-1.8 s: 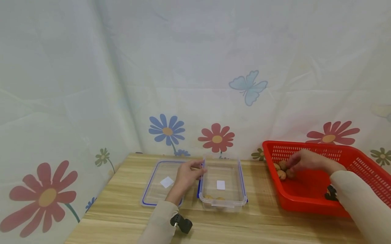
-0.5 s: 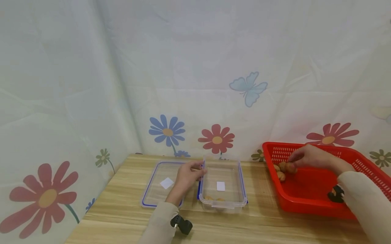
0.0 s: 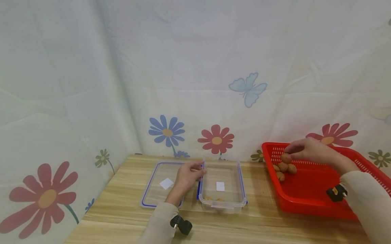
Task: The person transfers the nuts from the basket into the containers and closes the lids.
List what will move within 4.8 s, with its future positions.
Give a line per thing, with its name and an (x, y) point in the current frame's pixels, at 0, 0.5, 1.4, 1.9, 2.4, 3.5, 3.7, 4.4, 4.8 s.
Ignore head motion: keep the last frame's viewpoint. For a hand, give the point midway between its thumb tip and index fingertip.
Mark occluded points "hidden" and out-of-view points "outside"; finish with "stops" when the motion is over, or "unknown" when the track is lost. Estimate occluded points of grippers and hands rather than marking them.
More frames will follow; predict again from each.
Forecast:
brown walnut: (286, 158) (278, 151) (268, 153) (258, 159) (249, 167) (233, 191) (232, 194) (229, 198) (230, 200)
right hand: (278, 155) (271, 150) (265, 152) (255, 157) (246, 165) (228, 187) (226, 190) (224, 196) (224, 197)

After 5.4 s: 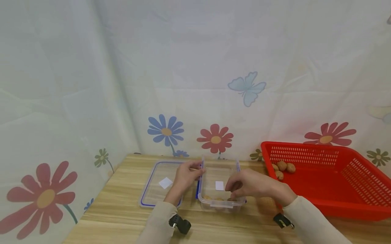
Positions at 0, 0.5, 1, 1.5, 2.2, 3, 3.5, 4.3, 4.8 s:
right hand: (224, 193) (231, 177) (241, 163) (254, 153) (266, 145) (274, 149) (280, 153) (283, 160) (283, 162)

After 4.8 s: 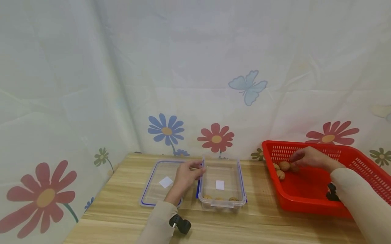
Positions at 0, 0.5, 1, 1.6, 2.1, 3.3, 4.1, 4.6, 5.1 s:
brown walnut: (294, 167) (296, 168) (296, 166) (296, 159) (290, 148) (256, 146) (228, 161) (214, 172) (212, 178)
right hand: (284, 162) (285, 164) (286, 165) (287, 155) (282, 146) (253, 145) (224, 158) (211, 168) (208, 174)

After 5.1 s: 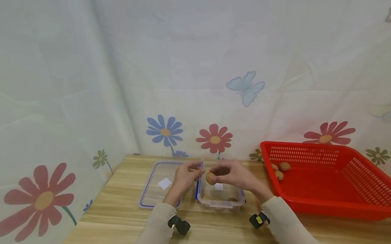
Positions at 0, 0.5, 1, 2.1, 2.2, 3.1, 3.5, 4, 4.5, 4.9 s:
brown walnut: (211, 178) (208, 186) (208, 190) (210, 193) stops
right hand: (207, 174) (203, 182) (203, 186) (205, 186) (206, 184) (216, 168) (227, 157) (240, 149) (252, 143) (259, 142)

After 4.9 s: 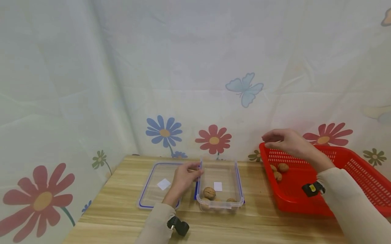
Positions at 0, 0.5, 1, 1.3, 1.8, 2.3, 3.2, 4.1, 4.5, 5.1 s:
brown walnut: (283, 167) (283, 167) (283, 167) (283, 167) (283, 167) (283, 167) (283, 170) (283, 163) (278, 154) (269, 147)
right hand: (258, 143) (263, 145) (267, 149) (269, 152) (273, 158) (274, 163) (275, 168) (274, 161) (270, 152) (264, 146)

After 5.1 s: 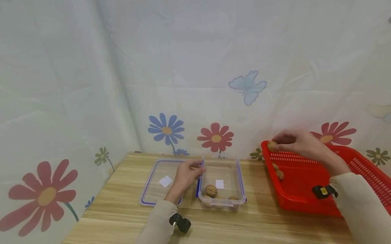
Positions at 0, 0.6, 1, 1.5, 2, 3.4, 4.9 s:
brown walnut: (272, 146) (259, 149) (247, 153) (234, 159) (229, 165) (222, 183) (221, 191)
right hand: (266, 145) (256, 147) (243, 151) (231, 158) (225, 163) (217, 180) (215, 188)

